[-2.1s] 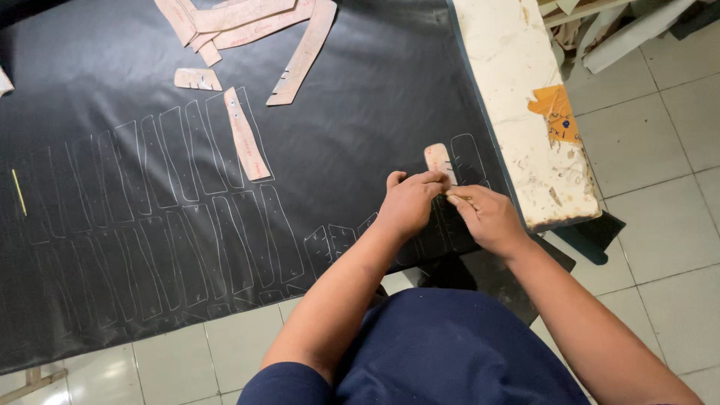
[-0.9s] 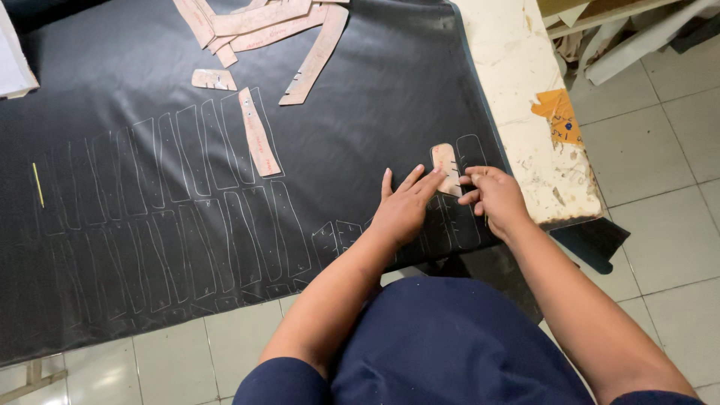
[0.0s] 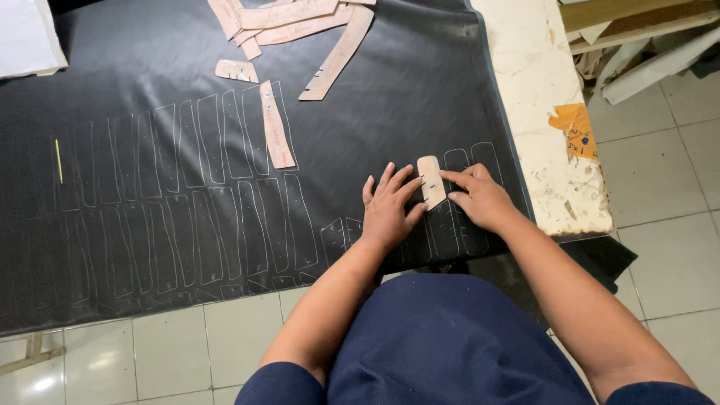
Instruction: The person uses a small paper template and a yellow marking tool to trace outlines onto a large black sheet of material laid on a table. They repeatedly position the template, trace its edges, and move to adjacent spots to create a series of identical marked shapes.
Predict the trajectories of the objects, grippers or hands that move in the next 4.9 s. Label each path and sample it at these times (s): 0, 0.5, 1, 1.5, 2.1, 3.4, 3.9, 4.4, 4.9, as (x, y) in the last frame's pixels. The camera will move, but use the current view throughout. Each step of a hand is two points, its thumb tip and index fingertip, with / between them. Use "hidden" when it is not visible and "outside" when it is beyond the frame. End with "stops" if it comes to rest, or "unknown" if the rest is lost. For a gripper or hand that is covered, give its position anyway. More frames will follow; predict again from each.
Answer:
yellow marking pen: (459, 186) (455, 184) (452, 188) (453, 191) (449, 173) (437, 176) (433, 162) (445, 158) (462, 204)
left hand: (425, 208)/(420, 180) (421, 208)/(416, 181) (420, 210)/(416, 182) (423, 211)/(418, 183) (444, 234)/(437, 200) (450, 230)/(444, 210) (446, 222)/(443, 216) (431, 212)/(439, 208) (421, 209)/(428, 207)
right hand: (452, 196)/(442, 174) (452, 197)/(445, 172) (444, 202)/(439, 179) (444, 202)/(440, 181) (450, 178)/(445, 175) (432, 177)/(433, 177) (428, 162)/(427, 161) (441, 157)/(441, 156) (460, 204)/(459, 203)

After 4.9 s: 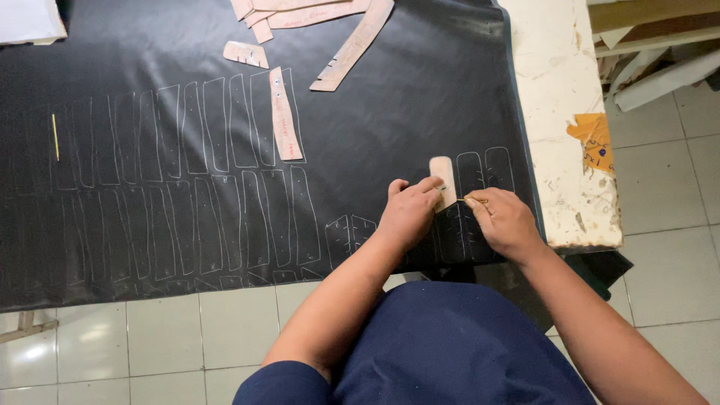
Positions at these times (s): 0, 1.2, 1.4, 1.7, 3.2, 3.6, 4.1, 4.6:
small notched paper template: (443, 183) (437, 184) (439, 183) (444, 181) (416, 171) (416, 171) (418, 168) (422, 163)
yellow marking pen: (472, 201) (456, 194) (472, 183) (480, 178) (442, 180) (441, 179) (437, 152) (416, 169)
left hand: (430, 203)/(436, 202) (429, 210)/(426, 208) (433, 210)/(432, 206) (425, 216)/(433, 205) (406, 193)/(402, 163) (407, 193)/(402, 163) (423, 205)/(417, 174) (425, 208)/(420, 183)
right hand: (471, 202)/(469, 200) (452, 194)/(449, 191) (467, 182)/(461, 186) (467, 183)/(458, 178) (433, 193)/(428, 166) (428, 196)/(427, 167) (431, 154)/(433, 154) (409, 169)/(413, 171)

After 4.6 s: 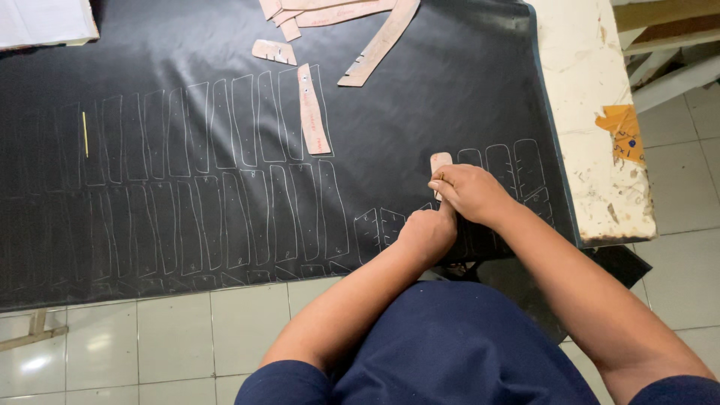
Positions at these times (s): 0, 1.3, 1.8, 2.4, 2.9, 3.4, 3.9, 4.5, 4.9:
small notched paper template: (442, 177) (446, 177) (444, 177) (443, 181) (443, 178) (434, 177) (441, 182) (432, 182) (408, 181)
yellow marking pen: (439, 183) (466, 169) (470, 181) (477, 207) (481, 216) (448, 212) (465, 201) (467, 199) (444, 208)
left hand: (447, 221)/(441, 196) (445, 212)/(451, 194) (436, 208)/(450, 195) (432, 196)/(438, 191) (436, 198)/(438, 195) (424, 200)/(426, 196) (416, 210)/(431, 192) (399, 212)/(418, 187) (358, 223)/(365, 199)
right hand: (433, 183)/(435, 185) (462, 166)/(462, 164) (464, 182)/(463, 179) (466, 203)/(466, 200) (474, 216)/(474, 212) (441, 212)/(442, 209) (461, 196)/(461, 194) (464, 198)/(462, 196) (434, 227)/(444, 201)

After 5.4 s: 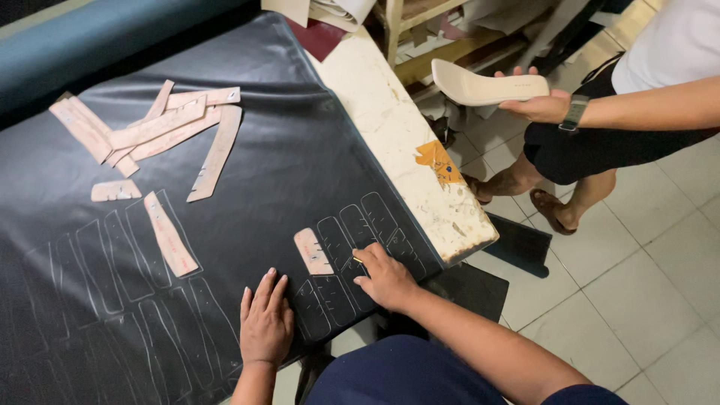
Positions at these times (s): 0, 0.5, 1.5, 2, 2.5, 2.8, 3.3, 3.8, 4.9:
small notched paper template: (313, 252) (313, 252) (313, 252) (313, 252) (308, 244) (310, 244) (312, 237) (293, 249) (274, 267)
yellow marking pen: (358, 259) (424, 123) (376, 177) hidden hidden hidden hidden hidden hidden
left hand: (287, 304)/(283, 277) (290, 307)/(285, 277) (295, 308)/(291, 278) (303, 296)/(295, 270) (291, 312)/(276, 282) (291, 309)/(275, 276) (293, 306)/(274, 270) (287, 307)/(271, 272) (305, 295)/(296, 266)
right hand: (357, 281)/(355, 253) (414, 126)/(433, 90) (363, 182)/(366, 172) (329, 58)/(338, 21) (323, 265)/(343, 219) (330, 253)/(346, 225) (327, 244)/(344, 215) (318, 242)/(324, 220) (331, 54)/(342, 17)

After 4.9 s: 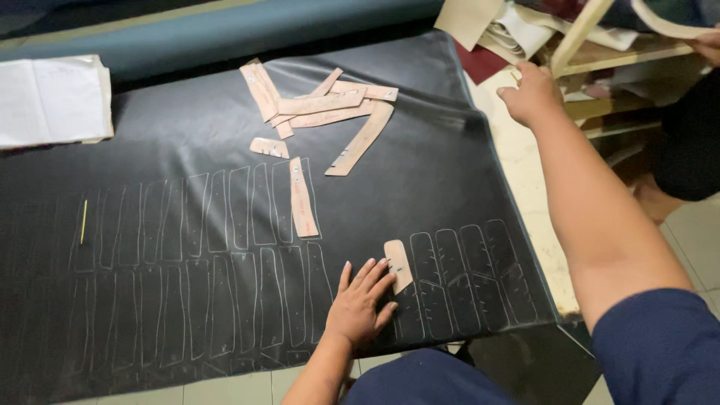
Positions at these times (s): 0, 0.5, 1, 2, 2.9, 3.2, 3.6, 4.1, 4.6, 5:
left hand: (394, 302)/(392, 271) (390, 292)/(390, 278) (394, 281)/(391, 254) stops
right hand: (491, 87)/(512, 57) (420, 276)/(419, 260) (422, 282)/(412, 261) stops

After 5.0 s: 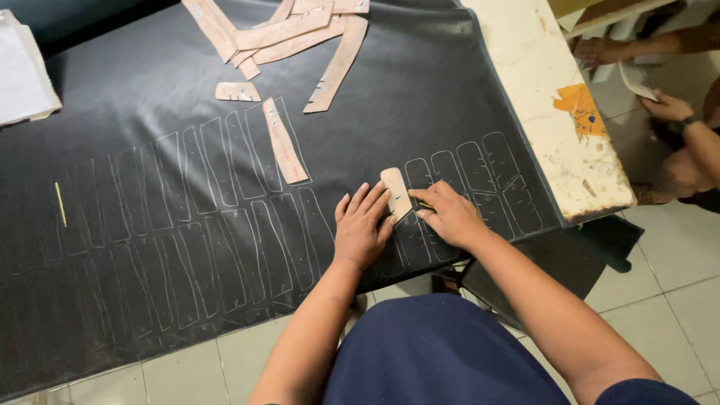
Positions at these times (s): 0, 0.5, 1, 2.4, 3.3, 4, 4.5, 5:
yellow marking pen: (424, 205) (425, 207) (423, 206) (398, 208) (398, 195) (400, 171) (393, 160) (404, 156)
left hand: (394, 217)/(388, 190) (395, 217)/(389, 191) (395, 218)/(392, 195) (432, 241)/(425, 237) (426, 227)/(408, 208) (411, 227)/(415, 212) (401, 218)/(416, 209) (396, 213)/(410, 207)
right hand: (420, 214)/(412, 193) (420, 213)/(411, 195) (420, 213)/(410, 195) (395, 213)/(396, 209) (392, 198)/(396, 196) (393, 176)/(395, 173) (385, 164)/(390, 163) (396, 156)/(398, 157)

